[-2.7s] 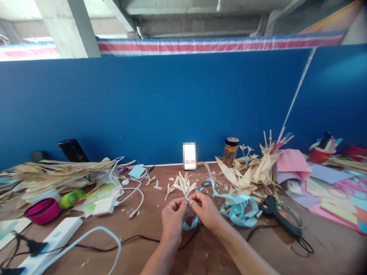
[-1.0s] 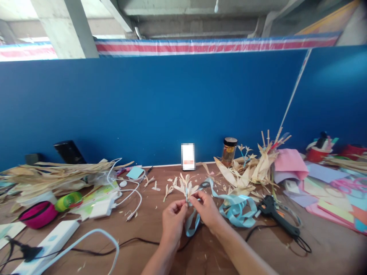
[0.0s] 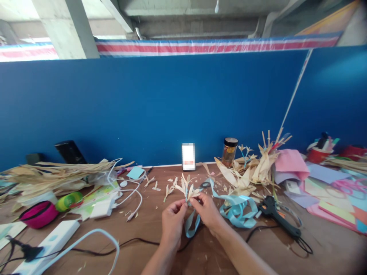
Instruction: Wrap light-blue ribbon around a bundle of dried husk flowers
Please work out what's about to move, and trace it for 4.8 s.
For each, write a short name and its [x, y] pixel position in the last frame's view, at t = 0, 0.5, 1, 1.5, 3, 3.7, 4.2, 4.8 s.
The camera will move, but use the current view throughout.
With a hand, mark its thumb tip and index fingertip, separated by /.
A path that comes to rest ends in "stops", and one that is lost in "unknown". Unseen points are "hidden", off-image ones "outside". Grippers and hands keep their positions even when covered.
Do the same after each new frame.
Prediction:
single dried husk flower: [194, 192] [195, 193] [195, 194] [194, 194] [189, 187] [194, 190] stops

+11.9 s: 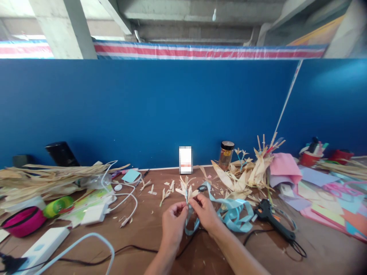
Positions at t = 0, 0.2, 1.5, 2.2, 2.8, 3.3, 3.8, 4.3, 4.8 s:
black hot glue gun: [271, 216] [271, 216] [271, 216] [271, 216] [271, 216] [271, 216] [273, 212] [255, 206] [207, 187]
left hand: [189, 205]/[189, 203] [189, 205]/[189, 204] [183, 201]/[182, 203] [185, 203]/[185, 203] [189, 203]/[189, 200] stops
right hand: [190, 199]/[190, 203] [191, 199]/[190, 204] [186, 206]/[188, 208] [186, 208]/[187, 215] [190, 200]/[188, 201] [244, 215]/[241, 210] [285, 220]/[282, 215] [256, 222]/[250, 213] [201, 190]/[200, 196]

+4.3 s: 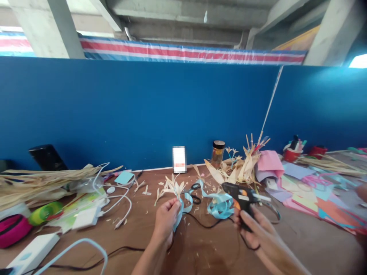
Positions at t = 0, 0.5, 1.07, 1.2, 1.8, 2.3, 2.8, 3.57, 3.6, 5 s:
bundle of dried husk flowers: [175, 188] [177, 187] [182, 190] [182, 190] [183, 191] [184, 190] [184, 190] [180, 188] stops
light-blue ribbon: [217, 204] [224, 204] [222, 204] [223, 205] [222, 204] [223, 203] [223, 203] [231, 203] [232, 203] [208, 201]
black hot glue gun: [242, 199] [199, 184] [198, 186] [198, 185] [199, 186] [200, 185] [200, 186] [211, 184] [211, 185] [206, 190]
left hand: [182, 200]/[182, 201] [183, 201]/[183, 200] [187, 204]/[189, 203] [188, 204]/[190, 203] [188, 204]/[188, 212] [190, 205]/[190, 210] [189, 205]/[189, 211] [184, 202]/[183, 208] [184, 202]/[183, 207] [181, 202]/[183, 204]
right hand: [242, 213]/[238, 206] [194, 188]/[193, 194] [187, 200]/[189, 197] [187, 200]/[190, 197] [186, 200]/[190, 199] [187, 199]/[192, 198] [187, 199]/[191, 198] [212, 189]/[206, 194] [215, 191]/[206, 197] [212, 194]/[205, 202]

